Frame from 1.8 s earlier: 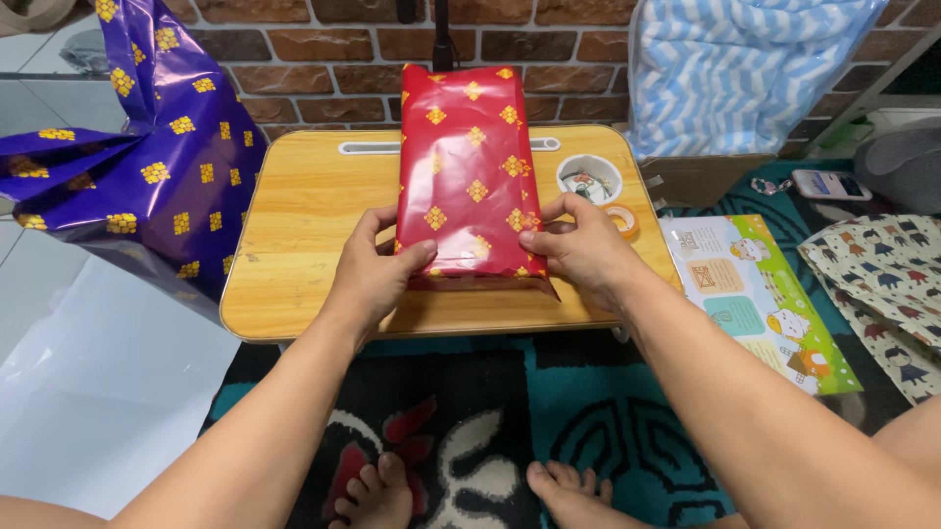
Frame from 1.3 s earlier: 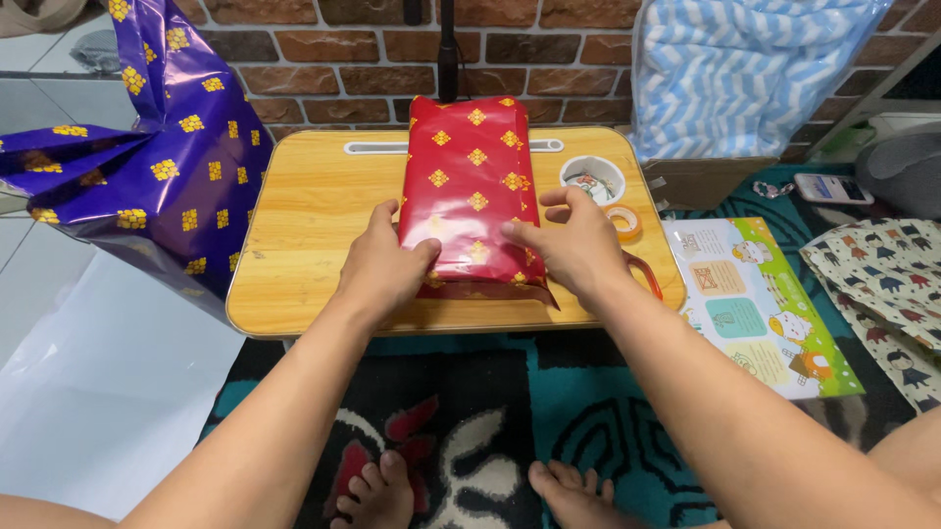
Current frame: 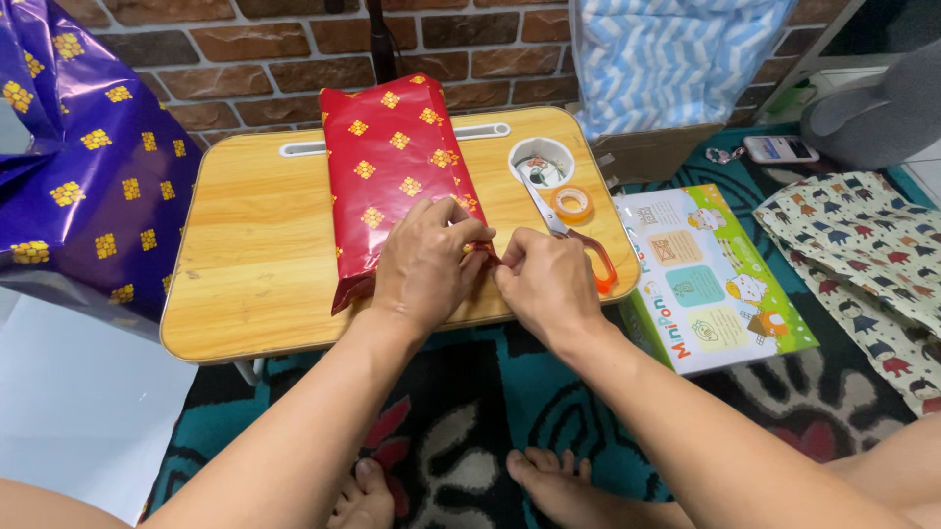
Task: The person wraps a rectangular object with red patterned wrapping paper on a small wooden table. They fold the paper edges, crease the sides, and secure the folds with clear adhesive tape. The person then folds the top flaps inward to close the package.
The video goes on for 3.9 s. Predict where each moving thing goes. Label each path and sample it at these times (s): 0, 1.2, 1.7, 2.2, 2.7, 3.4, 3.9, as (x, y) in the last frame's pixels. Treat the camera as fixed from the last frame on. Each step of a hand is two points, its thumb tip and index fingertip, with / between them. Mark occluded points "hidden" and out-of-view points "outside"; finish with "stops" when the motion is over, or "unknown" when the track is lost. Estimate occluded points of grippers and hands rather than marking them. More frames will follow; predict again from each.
red gift package with gold pattern: (400, 188) (405, 188) (434, 167) (412, 108) (392, 111) (405, 119) (411, 202)
left hand: (480, 256)/(486, 236) (462, 245)/(458, 191) (389, 215)/(368, 187) (388, 153)/(345, 69) (326, 83)/(305, 37) (369, 184)/(346, 121) (354, 197)/(333, 185)
right hand: (499, 264)/(511, 262) (515, 262)/(508, 268) (476, 225)/(487, 223) (466, 177)/(469, 99) (454, 158)/(462, 86) (470, 219)/(463, 163) (489, 164)/(480, 176)

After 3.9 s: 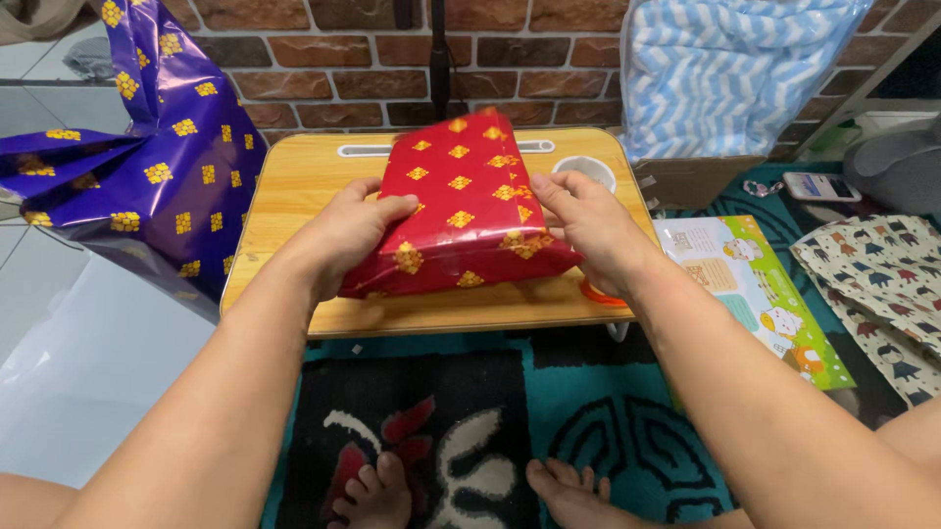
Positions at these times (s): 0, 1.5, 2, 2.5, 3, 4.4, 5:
red gift package with gold pattern: (459, 206) (434, 200) stops
left hand: (408, 197)/(386, 185) (498, 278)/(487, 261) (495, 277)/(485, 257) (497, 291)/(487, 257) (501, 294)/(490, 252) (503, 286)/(515, 262) (505, 277)/(511, 274)
right hand: (538, 175)/(526, 187) (503, 284)/(521, 287) (513, 289)/(514, 285) (513, 278)/(520, 261) (508, 281)/(506, 273) (511, 285)/(522, 281) (510, 286)/(520, 285)

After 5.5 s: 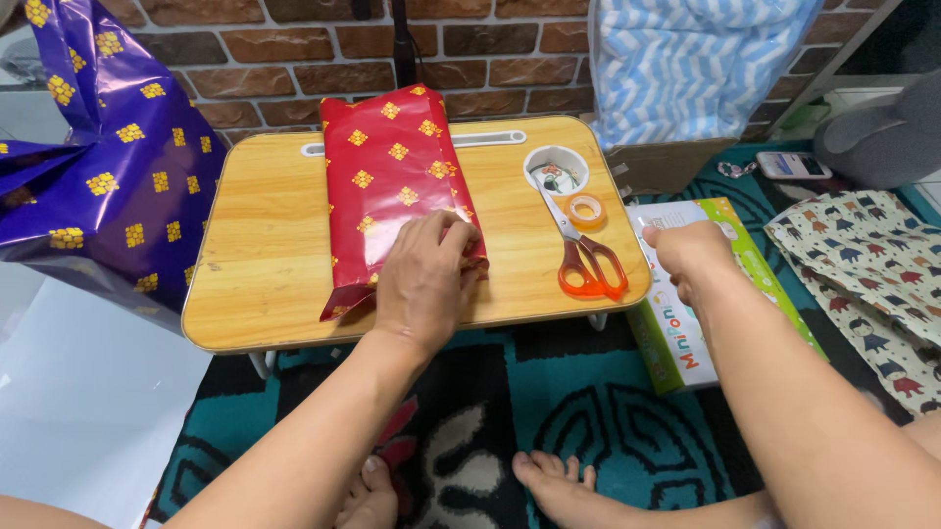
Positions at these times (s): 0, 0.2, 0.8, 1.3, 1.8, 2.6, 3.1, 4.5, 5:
red gift package with gold pattern: (397, 194) (401, 193) (396, 195) (395, 195) (397, 196) (397, 196) (397, 197) (398, 190) (364, 227)
left hand: (477, 275)/(473, 238) (476, 275)/(474, 239) (473, 237)/(460, 264) (466, 290)/(456, 285) (468, 289)/(456, 288) (461, 286)/(442, 280) (443, 292)/(417, 260) (373, 247)/(320, 214) (391, 259)/(247, 209)
right hand: (646, 232)/(664, 254) (652, 238)/(676, 257) (500, 255)/(495, 253) (493, 273)/(491, 276) (482, 278)/(492, 272) (475, 279)/(497, 284) (476, 275)/(499, 269) (456, 283)/(488, 256) (516, 238)/(519, 220)

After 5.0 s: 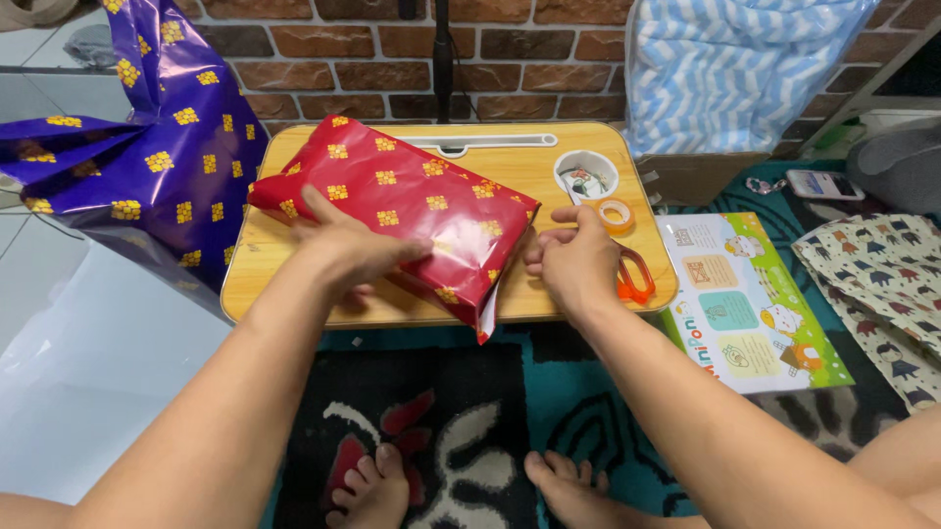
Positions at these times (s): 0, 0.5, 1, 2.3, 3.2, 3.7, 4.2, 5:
left hand: (423, 248)/(291, 192) (353, 246)/(303, 206) (486, 256)/(497, 188) (510, 273)/(527, 222) (516, 268)/(526, 196) (507, 268)/(520, 246) (507, 270)/(518, 246) (501, 284)/(516, 254)
right hand: (545, 237)/(549, 220) (535, 213)/(519, 200) (526, 278)/(542, 262) (534, 270)/(536, 241) (524, 268)/(525, 253) (530, 264)/(528, 263) (668, 230)/(669, 244) (677, 232)/(681, 239)

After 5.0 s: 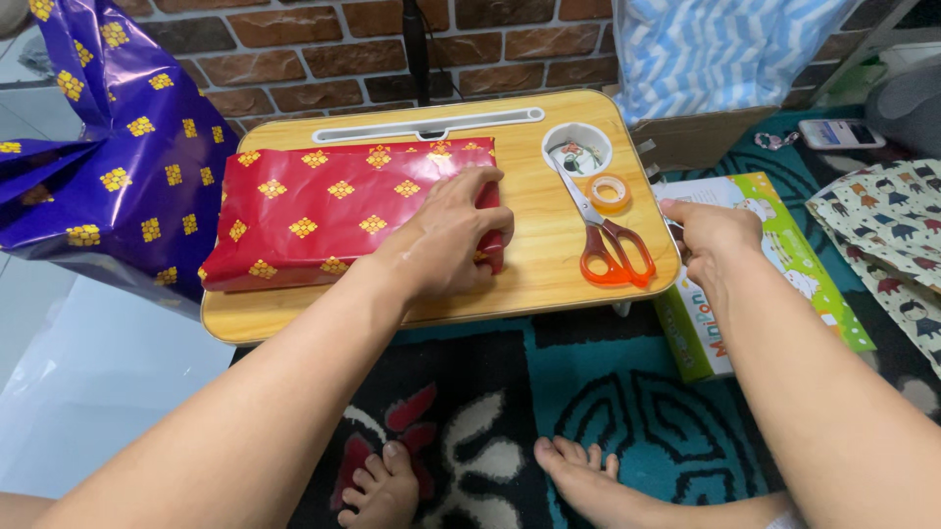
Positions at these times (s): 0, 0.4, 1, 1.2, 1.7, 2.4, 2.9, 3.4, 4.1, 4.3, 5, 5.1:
red gift package with gold pattern: (356, 212) (358, 211) (356, 210) (356, 210) (358, 211) (361, 213) (352, 215) (369, 204) (375, 100) (392, 94) (437, 100) (436, 99)
left hand: (486, 273)/(498, 241) (488, 274)/(499, 239) (486, 275)/(504, 230) (486, 273)/(506, 229) (489, 269)/(496, 179) (493, 267)/(499, 185) (454, 219)/(377, 139) (378, 217)/(226, 185) (372, 165)/(236, 100) (378, 123)/(265, 24) (354, 74)/(351, 32) (354, 65)/(345, 23)
right hand: (671, 202)/(677, 209) (565, 211)/(563, 208) (519, 241)/(523, 231) (513, 244)/(519, 231) (507, 249)/(532, 214) (514, 215)/(540, 201) (517, 194)/(525, 198) (484, 197)/(484, 166) (487, 201)/(512, 152) (491, 195)/(514, 112) (512, 84)/(506, 38) (514, 66)/(507, 18)

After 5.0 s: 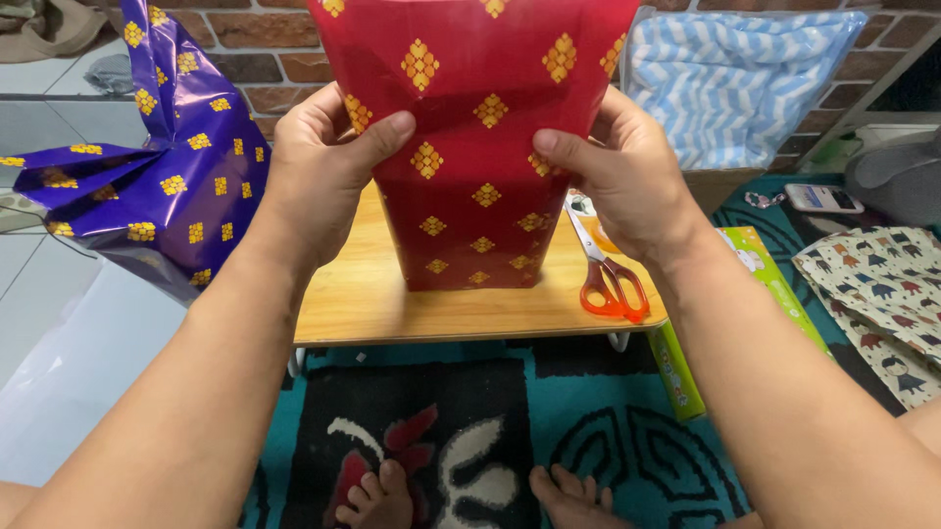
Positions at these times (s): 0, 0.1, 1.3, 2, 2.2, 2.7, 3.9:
red gift package with gold pattern: (475, 147) (474, 146) (478, 148) (473, 147) (470, 146) (457, 134) (460, 126)
left hand: (408, 122)/(408, 87) (409, 115)/(403, 80) (400, 89)/(368, 25) (431, 156)/(414, 113) (428, 150)/(410, 108) (434, 148)/(407, 99) (439, 154)/(398, 74)
right hand: (541, 139)/(538, 101) (544, 125)/(541, 86) (640, 39)/(574, 39) (535, 138)/(553, 97) (537, 128)/(550, 85) (484, 48)/outside outside/(391, 5)

